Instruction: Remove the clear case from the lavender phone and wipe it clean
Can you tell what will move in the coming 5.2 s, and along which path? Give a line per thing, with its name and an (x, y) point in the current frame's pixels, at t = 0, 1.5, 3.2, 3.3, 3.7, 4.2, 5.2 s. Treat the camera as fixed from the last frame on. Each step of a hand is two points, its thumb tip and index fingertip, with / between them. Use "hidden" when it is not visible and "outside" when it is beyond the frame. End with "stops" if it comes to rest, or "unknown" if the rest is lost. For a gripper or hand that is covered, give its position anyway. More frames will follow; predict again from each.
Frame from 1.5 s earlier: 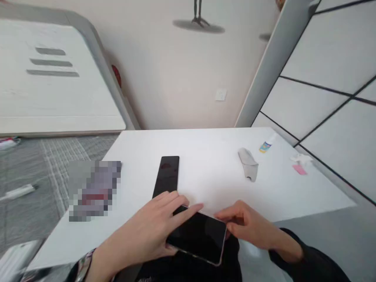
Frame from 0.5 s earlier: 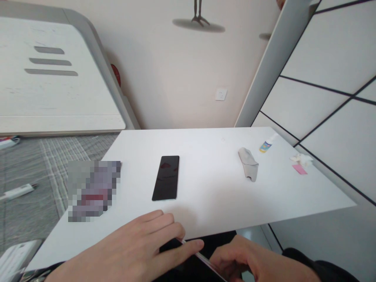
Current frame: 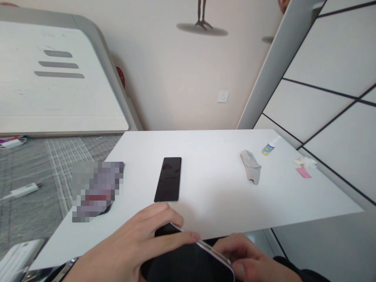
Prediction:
lavender phone: (187, 262) (186, 249) hidden (26, 262) (145, 235) (195, 221) (206, 209)
clear phone case: (189, 259) (190, 246) (151, 208) (155, 191) (167, 174) stops
left hand: (168, 281)/(200, 239) (180, 279)/(187, 211) unknown
right hand: (233, 281)/(210, 271) (217, 272)/(203, 257) (184, 193)/(175, 191) (183, 183)/(175, 182) (197, 175)/(199, 183) (207, 194)/(201, 192) (251, 157)/(252, 154)

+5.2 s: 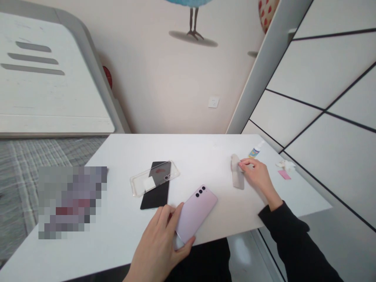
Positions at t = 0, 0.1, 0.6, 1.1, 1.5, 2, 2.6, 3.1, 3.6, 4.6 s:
lavender phone: (195, 215) (196, 215) (191, 219) (185, 224) (190, 218) (197, 211) (198, 211) (191, 220) (191, 221) (191, 217)
gray cleaning cloth: (239, 171) (238, 170) (191, 218) (197, 211) (205, 198) (190, 216) (190, 220) (203, 200) (201, 197) (203, 193)
left hand: (186, 234)/(184, 207) (186, 235)/(185, 206) (182, 238)/(183, 221) (188, 236)/(177, 199) (190, 238)/(178, 200) (190, 238)/(177, 198) (190, 238)/(177, 197) (190, 238)/(180, 198) (189, 238)/(181, 199) (190, 238)/(175, 196)
right hand: (239, 161)/(240, 158) (241, 160)/(240, 159) (196, 243)/(188, 220) (185, 248)/(182, 218) (189, 242)/(189, 203) (185, 262)/(183, 210) (187, 266)/(184, 215) (192, 232)/(191, 199) (195, 224)/(193, 194) (189, 235)/(191, 196)

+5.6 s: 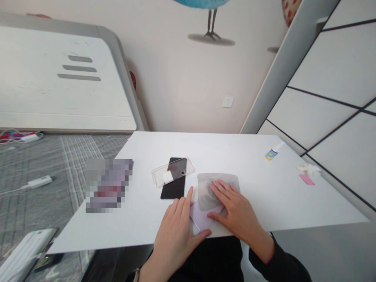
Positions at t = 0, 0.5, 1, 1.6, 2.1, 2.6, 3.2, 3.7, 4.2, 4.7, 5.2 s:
lavender phone: (206, 210) (210, 205) (214, 200) (214, 203) (208, 208) (213, 205) (211, 206) (204, 217) (203, 216) (207, 209) (206, 210)
gray cleaning cloth: (218, 193) (209, 207) (215, 209) (209, 209) (221, 189) (213, 213) (211, 211) (218, 200) (219, 201) (224, 198) (224, 196)
right hand: (208, 213)/(211, 185) (198, 242)/(199, 201) (217, 236)/(209, 209) (205, 240)/(200, 204) (208, 226)/(208, 195) (211, 246)/(209, 206) (206, 238)/(204, 200) (208, 227)/(209, 194) (216, 224)/(213, 197) (223, 187)/(223, 188) (219, 194)/(213, 189)

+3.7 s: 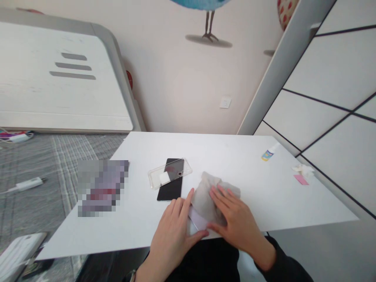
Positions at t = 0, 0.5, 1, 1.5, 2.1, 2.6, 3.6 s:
lavender phone: (200, 217) (200, 216) (204, 209) (203, 210) (203, 211) (202, 211) (202, 208)
gray cleaning cloth: (215, 201) (216, 201) (221, 198) (220, 196) (220, 196) (220, 196) (223, 195)
right hand: (205, 227)/(206, 194) (213, 224)/(210, 198) (219, 187)/(220, 188) (216, 194)/(210, 190) (212, 203)/(209, 192) (209, 212)/(207, 193) (210, 219)/(211, 187)

